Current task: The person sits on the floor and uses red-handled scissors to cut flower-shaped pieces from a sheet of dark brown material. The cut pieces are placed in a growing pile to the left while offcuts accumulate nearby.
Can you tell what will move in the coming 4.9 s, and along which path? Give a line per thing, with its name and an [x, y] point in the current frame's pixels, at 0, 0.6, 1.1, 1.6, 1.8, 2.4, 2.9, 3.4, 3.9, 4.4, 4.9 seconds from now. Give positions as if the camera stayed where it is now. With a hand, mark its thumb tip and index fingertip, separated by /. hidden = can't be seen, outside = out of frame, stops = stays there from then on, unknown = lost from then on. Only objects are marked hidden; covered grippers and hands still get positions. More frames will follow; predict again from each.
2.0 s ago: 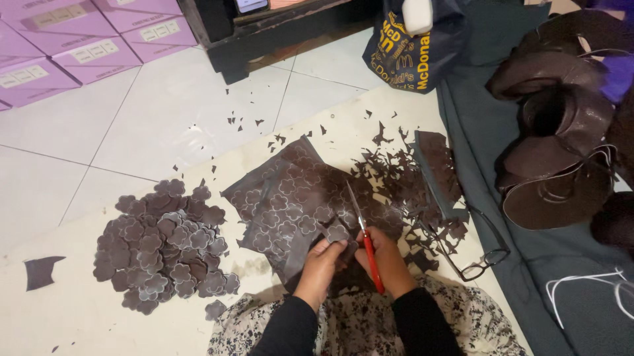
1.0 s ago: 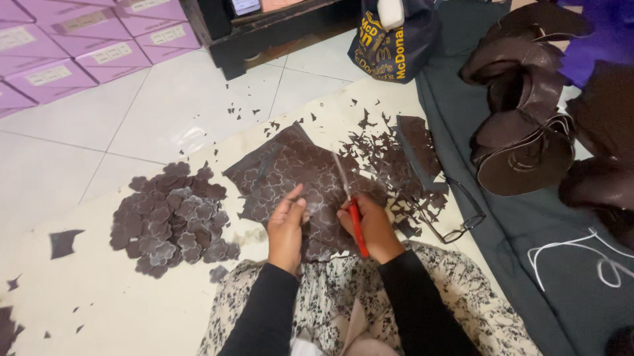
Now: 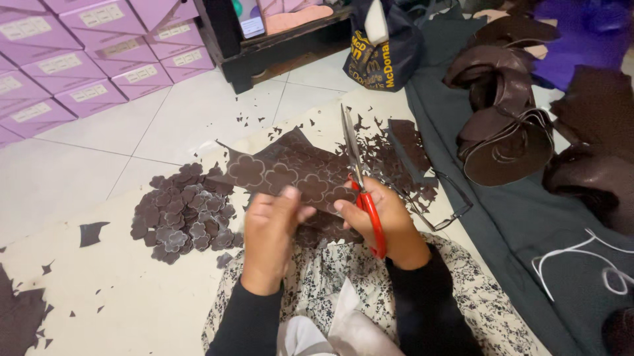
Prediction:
red-handled scissors: [361, 189] [368, 193] [360, 193] [366, 199] [355, 205] [315, 225] stops
brown strip with traced flower outlines: [293, 182] [289, 195] [276, 193] [314, 221] [300, 214] [284, 217] [286, 219] [284, 222] [276, 225] [275, 230] [287, 235]
left hand: [292, 190]/[294, 193] [309, 200]/[315, 199] [311, 201]/[322, 211] [327, 220]/[325, 207] [301, 199]/[308, 195] [277, 192]/[284, 191] [279, 197]/[284, 194] [277, 198]/[281, 195] [271, 202]/[277, 200] [271, 202]/[275, 202] [280, 201]/[287, 200]
right hand: [338, 206]/[340, 193] [338, 205]/[342, 203] [327, 210]/[335, 200] [341, 223]/[341, 213] [329, 222]/[334, 215] [298, 246]/[309, 244] [296, 247]/[308, 242] [301, 240]/[314, 249] [300, 249]/[318, 252] [299, 248]/[320, 252] [300, 242]/[309, 244]

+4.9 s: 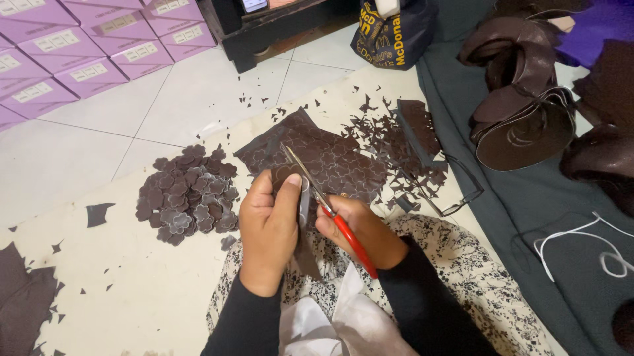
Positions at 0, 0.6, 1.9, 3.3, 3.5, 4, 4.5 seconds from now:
red-handled scissors: [330, 210] [325, 208] [329, 209] [386, 166] [371, 174] [351, 189] [326, 203]
brown strip with traced flower outlines: [302, 215] [308, 210] [294, 212] [328, 170] [318, 175] [271, 147] [244, 161]
left hand: [294, 179]/[301, 178] [297, 173]/[307, 174] [293, 177]/[297, 172] [338, 195]/[341, 206] [320, 171]/[343, 168] [306, 158]/[307, 146] [293, 171]/[292, 166]
right hand: [315, 222]/[323, 224] [309, 212]/[309, 216] [315, 218]/[327, 227] [356, 177]/[345, 176] [346, 188]/[336, 179] [323, 204]/[328, 203] [311, 217]/[315, 220]

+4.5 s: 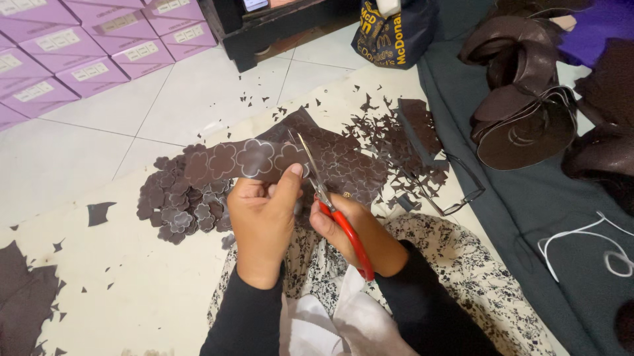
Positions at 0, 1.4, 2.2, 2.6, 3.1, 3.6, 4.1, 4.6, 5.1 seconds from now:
brown strip with traced flower outlines: [246, 161] [247, 160] [270, 184] [266, 168] [240, 164] [240, 166] [242, 166] [233, 159] [248, 147]
left hand: [295, 171]/[294, 167] [284, 168]/[280, 163] [306, 168]/[322, 184] [291, 169]/[290, 163] [285, 168]/[279, 161] [283, 170]/[280, 164] [296, 171]/[284, 164] [285, 176]/[274, 166] [279, 172]/[281, 162]
right hand: [313, 217]/[317, 220] [315, 217]/[324, 227] [318, 199]/[313, 209] [323, 201]/[321, 216] [314, 215]/[320, 221] [313, 211]/[317, 223] [309, 215]/[314, 221] [311, 219]/[327, 232] [308, 221]/[317, 227]

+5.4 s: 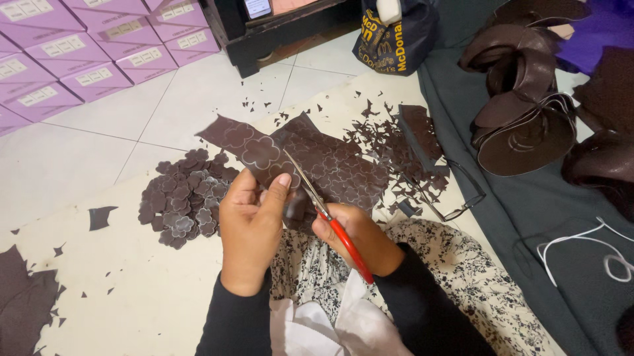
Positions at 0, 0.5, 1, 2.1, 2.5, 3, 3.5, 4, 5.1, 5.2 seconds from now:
brown strip with traced flower outlines: [252, 147] [255, 135] [281, 149] [275, 163] [274, 166] [269, 161] [286, 156] [294, 153] [308, 157] [307, 163]
left hand: [284, 179]/[285, 168] [283, 184]/[277, 150] [287, 186]/[258, 144] [295, 183]/[288, 179] [298, 180]/[289, 175] [265, 173]/[259, 161] [283, 180]/[260, 153] [287, 179]/[272, 157] [290, 179]/[294, 181] [287, 180]/[291, 183]
right hand: [313, 224]/[320, 233] [316, 234]/[328, 239] [319, 229]/[332, 240] [321, 223]/[326, 230] [317, 214]/[326, 232] [315, 226]/[322, 240] [314, 229]/[319, 238] [313, 222]/[324, 234] [318, 224]/[326, 231] [319, 228]/[329, 234]

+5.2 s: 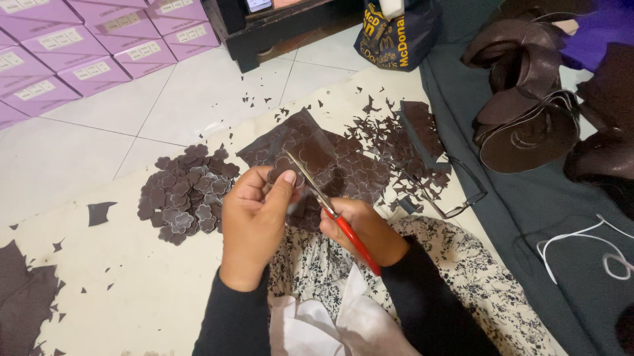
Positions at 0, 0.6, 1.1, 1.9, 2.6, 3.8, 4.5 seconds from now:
left hand: [288, 175]/[292, 178] [285, 180]/[288, 182] [292, 183]/[297, 185] [291, 180]/[290, 176] [303, 190]/[298, 187] [299, 185]/[303, 183] [292, 185]/[295, 185]

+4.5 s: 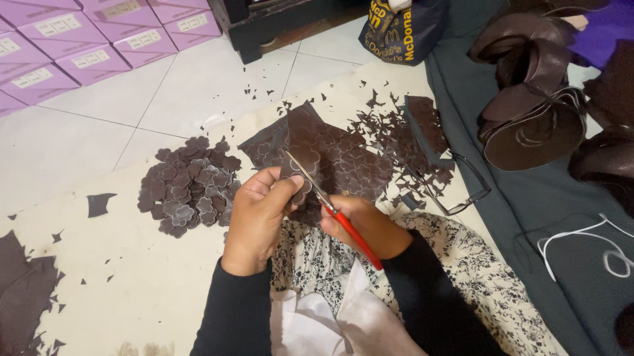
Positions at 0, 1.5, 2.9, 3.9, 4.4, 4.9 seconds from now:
brown strip with traced flower outlines: [304, 153] [294, 157] [306, 158] [316, 160] [308, 168] [295, 190]
left hand: [296, 179]/[299, 178] [283, 182]/[287, 184] [297, 179]/[304, 179] [299, 178]/[306, 175] [295, 179]/[301, 177] [289, 174]/[296, 186]

